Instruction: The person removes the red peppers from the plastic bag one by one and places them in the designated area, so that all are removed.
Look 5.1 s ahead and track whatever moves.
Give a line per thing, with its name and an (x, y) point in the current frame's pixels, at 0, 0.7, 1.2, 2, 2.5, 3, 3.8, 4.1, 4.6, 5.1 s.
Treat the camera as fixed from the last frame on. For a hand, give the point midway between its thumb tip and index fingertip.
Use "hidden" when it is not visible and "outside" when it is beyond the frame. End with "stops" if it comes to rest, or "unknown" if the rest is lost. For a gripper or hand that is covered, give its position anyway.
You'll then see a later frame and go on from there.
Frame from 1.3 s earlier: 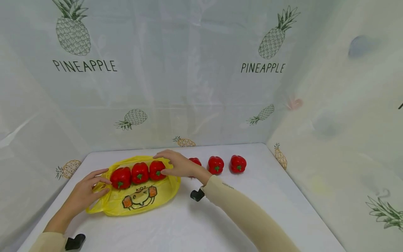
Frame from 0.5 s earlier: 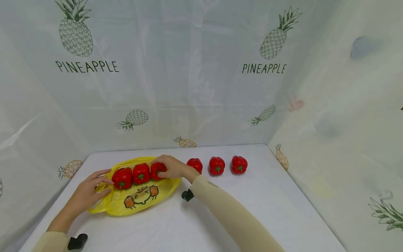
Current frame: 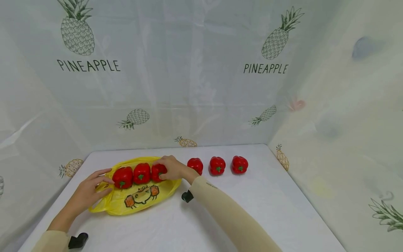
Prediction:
red bell pepper: (159, 173) (160, 178) (160, 181) (168, 177) (186, 177) (199, 185) (200, 192) stops
right hand: (154, 174) (155, 179) (155, 182) (164, 178) (183, 178) (197, 185) (197, 192) stops

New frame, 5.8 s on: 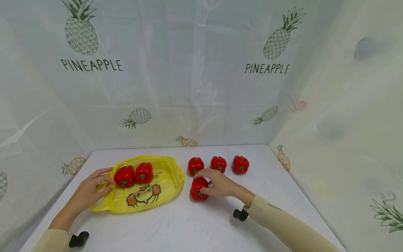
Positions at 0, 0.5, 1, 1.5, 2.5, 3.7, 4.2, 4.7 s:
red bell pepper: (144, 173) (144, 173) (144, 173) (144, 173) (144, 173) (144, 177) (146, 179) (149, 181)
right hand: (197, 187) (195, 184) (191, 180) (178, 176) (145, 175) (138, 178) (141, 180) (144, 180)

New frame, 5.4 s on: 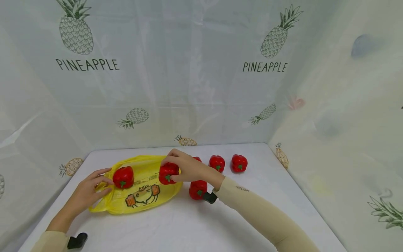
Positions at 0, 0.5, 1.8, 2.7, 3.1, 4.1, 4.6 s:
red bell pepper: (168, 174) (184, 172) (214, 176) (218, 182) stops
right hand: (165, 174) (182, 173) (215, 178) (218, 183) (219, 185) stops

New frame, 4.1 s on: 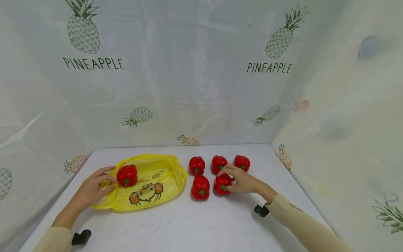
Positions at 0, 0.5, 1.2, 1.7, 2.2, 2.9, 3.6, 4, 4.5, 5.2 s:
red bell pepper: (127, 176) (127, 176) (127, 176) (127, 176) (127, 176) (127, 176) (127, 176) (129, 176) (130, 179) (136, 181)
right hand: (223, 186) (223, 186) (225, 184) (214, 174) (188, 169) (151, 173) (135, 178) (130, 177) (128, 180) (131, 183)

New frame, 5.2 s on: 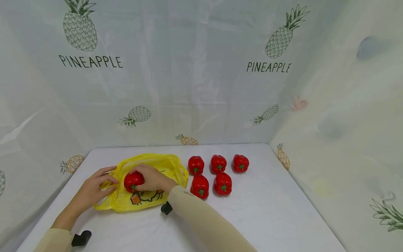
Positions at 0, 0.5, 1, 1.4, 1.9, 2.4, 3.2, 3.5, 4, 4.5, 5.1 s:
red bell pepper: (134, 182) (139, 179) (152, 174) (172, 166) (200, 161) (219, 162) (237, 166) (242, 169) (247, 176) (247, 180) (248, 182)
right hand: (129, 184) (135, 181) (149, 176) (170, 169) (199, 162) (219, 164) (237, 167) (244, 171) (250, 177) (250, 180) (250, 184)

